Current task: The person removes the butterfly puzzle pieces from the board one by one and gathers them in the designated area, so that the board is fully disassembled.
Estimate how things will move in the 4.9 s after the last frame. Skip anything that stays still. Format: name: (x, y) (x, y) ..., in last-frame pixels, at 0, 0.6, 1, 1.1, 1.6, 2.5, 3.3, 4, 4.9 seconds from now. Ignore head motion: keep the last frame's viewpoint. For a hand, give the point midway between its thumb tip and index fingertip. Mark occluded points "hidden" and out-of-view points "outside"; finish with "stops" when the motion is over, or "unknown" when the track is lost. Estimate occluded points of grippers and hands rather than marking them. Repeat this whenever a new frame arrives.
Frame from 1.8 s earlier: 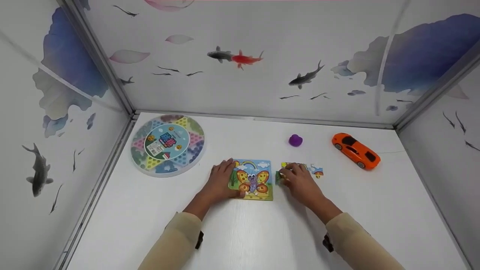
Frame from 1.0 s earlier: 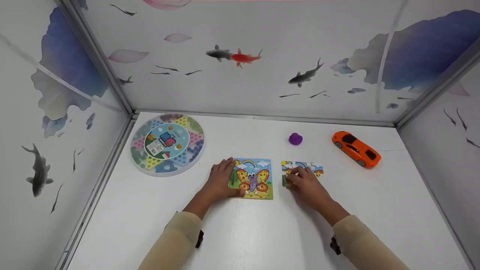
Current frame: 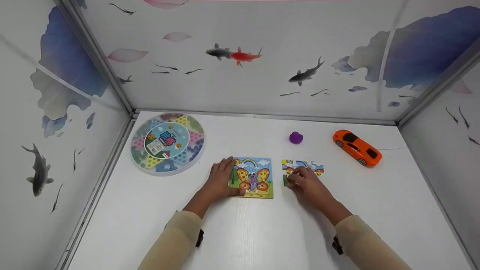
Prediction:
right hand: (291, 184) (291, 184) (289, 184) (288, 183) (277, 178) (254, 176) (251, 176) stops

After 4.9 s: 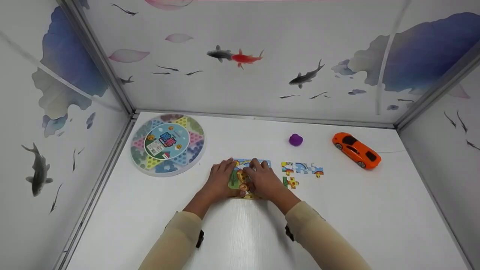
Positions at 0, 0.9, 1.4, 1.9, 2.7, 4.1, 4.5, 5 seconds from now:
purple butterfly face puzzle piece: hidden hidden (252, 179) (253, 179) (266, 178) (304, 181) stops
right hand: (250, 178) (250, 180) (250, 180) (252, 182) (266, 181) (303, 186) stops

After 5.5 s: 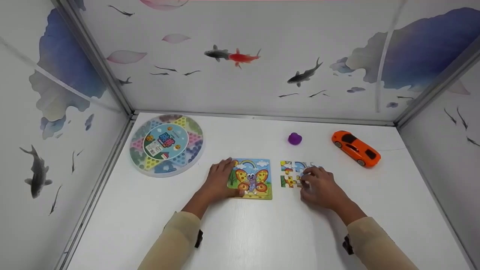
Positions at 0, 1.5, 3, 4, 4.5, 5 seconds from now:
right hand: (302, 187) (289, 182) (262, 180) stops

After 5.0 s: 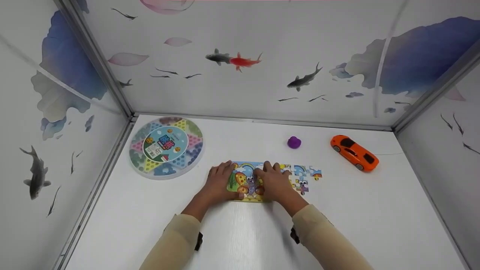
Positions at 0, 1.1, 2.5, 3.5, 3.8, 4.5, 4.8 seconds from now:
yellow and orange wing puzzle piece: (261, 181) (260, 181) (268, 179) (293, 179) (303, 180) (317, 185) (318, 185)
right hand: (260, 184) (259, 183) (269, 180) (292, 185) (300, 184) (316, 189) (317, 189)

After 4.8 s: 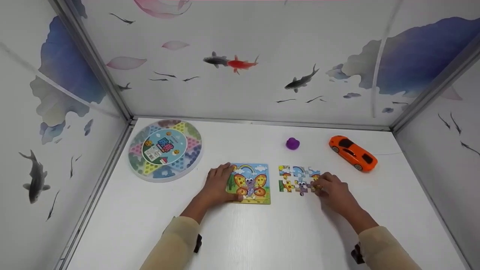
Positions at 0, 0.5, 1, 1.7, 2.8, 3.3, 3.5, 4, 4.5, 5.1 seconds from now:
right hand: (316, 190) (316, 190) (316, 190) (316, 190) (303, 188) (264, 191) (253, 194) (240, 193) (236, 194) (235, 194)

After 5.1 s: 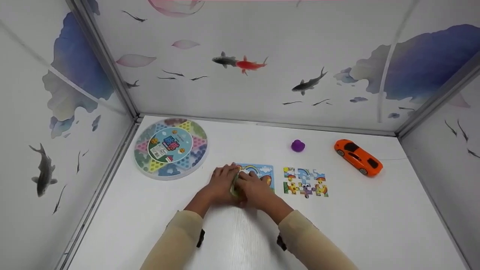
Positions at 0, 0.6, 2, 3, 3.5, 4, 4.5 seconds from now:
green corner puzzle piece: (237, 195) (237, 194) (239, 189) (258, 190) (273, 196) (285, 200) (290, 204)
right hand: (239, 194) (239, 190) (238, 197) (263, 197) (278, 202) (288, 207) (293, 210)

